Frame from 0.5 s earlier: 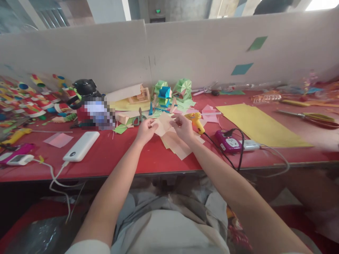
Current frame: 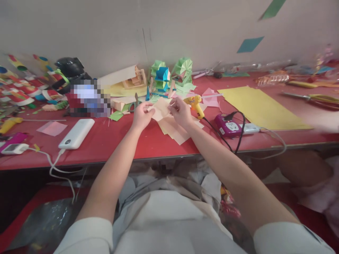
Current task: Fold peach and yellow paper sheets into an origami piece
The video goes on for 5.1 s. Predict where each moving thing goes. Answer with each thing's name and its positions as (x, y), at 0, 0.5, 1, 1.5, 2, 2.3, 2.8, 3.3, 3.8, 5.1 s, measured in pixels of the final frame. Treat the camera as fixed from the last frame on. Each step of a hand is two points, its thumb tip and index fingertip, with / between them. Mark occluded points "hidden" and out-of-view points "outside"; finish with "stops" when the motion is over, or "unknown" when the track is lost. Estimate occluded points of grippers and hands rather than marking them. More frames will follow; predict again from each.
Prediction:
right hand: (167, 105)/(170, 106) (164, 109)/(165, 111) (162, 113)/(157, 113) (163, 114)/(160, 112) (163, 115)/(161, 112) (163, 115)/(160, 112) (162, 113)/(158, 113) (160, 115)/(158, 116) stops

